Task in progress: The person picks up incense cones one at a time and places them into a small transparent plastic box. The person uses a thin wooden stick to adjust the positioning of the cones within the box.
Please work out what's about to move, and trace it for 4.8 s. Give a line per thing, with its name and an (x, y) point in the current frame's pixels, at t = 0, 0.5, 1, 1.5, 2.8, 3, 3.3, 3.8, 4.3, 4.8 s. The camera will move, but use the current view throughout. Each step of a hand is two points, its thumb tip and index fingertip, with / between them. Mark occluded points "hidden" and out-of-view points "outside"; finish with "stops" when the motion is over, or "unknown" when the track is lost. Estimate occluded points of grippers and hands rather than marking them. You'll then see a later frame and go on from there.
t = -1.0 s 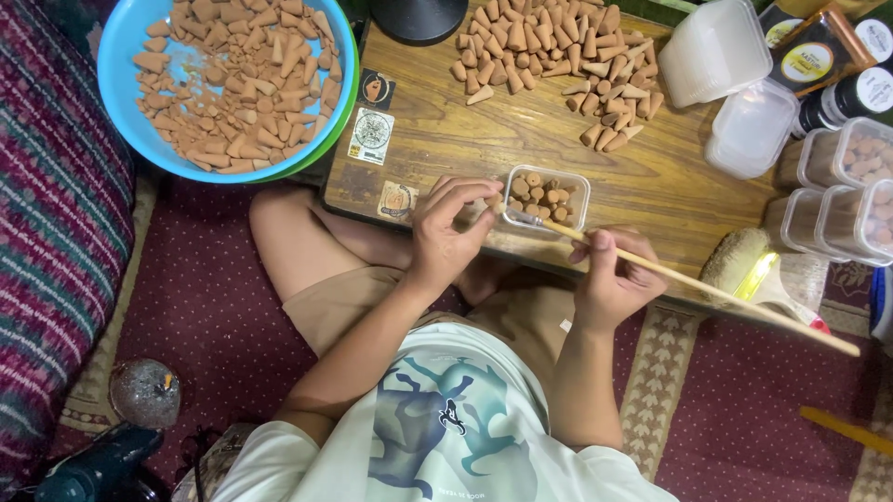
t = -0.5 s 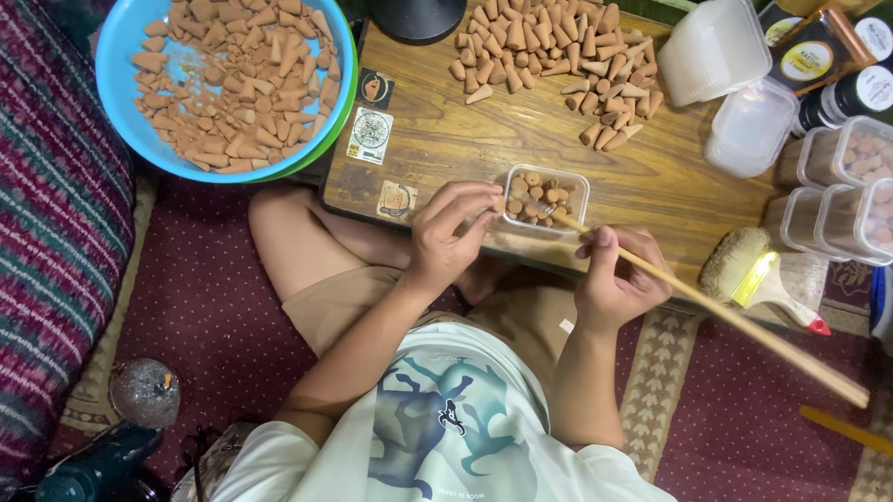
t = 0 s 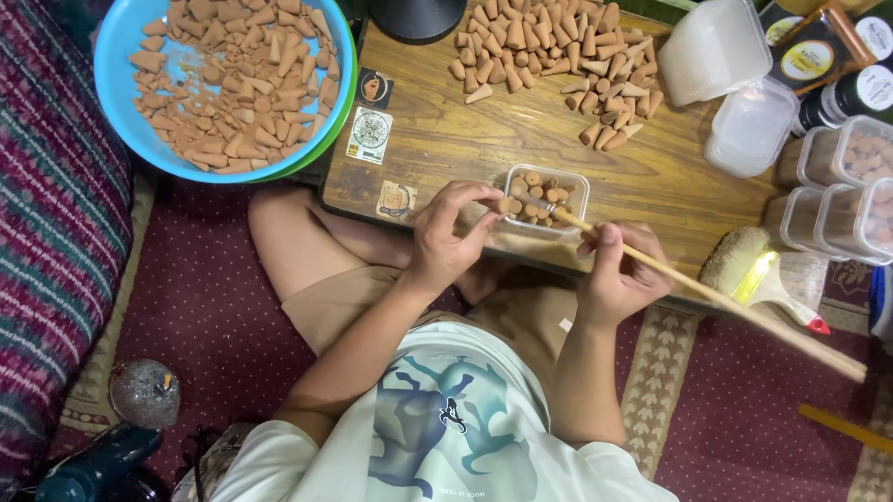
thin long-handled wooden brush: (689, 283) (695, 285) (699, 294) (644, 247) (618, 217) (614, 216) (646, 234) (654, 198) stops
brown incense cone: (501, 205) (502, 202) (504, 198) (501, 176) (533, 161) (530, 161) (526, 162) (567, 190) (571, 191) hidden
left hand: (501, 208)/(495, 191) (505, 207)/(498, 190) (504, 204)/(503, 190) (499, 179)/(498, 159) (533, 167)/(526, 159) (527, 165)/(524, 157) (525, 168)/(519, 158) (560, 194)/(553, 185) (534, 201)/(538, 192) (529, 204)/(537, 200)
right hand: (607, 222)/(600, 232) (611, 222)/(604, 232) (608, 220)/(603, 232) (638, 214)/(643, 194) (610, 219)/(619, 207) (609, 220)/(615, 208) (641, 225)/(653, 217) (569, 209)/(583, 194) (583, 193)/(585, 183) (556, 204)/(557, 191)

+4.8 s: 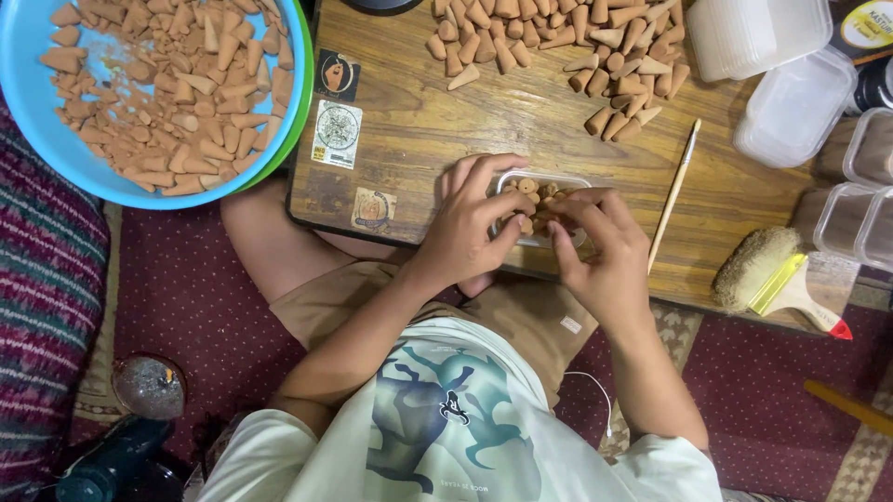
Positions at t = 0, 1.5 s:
right hand: (552, 220)/(552, 207) (528, 227)/(535, 226)

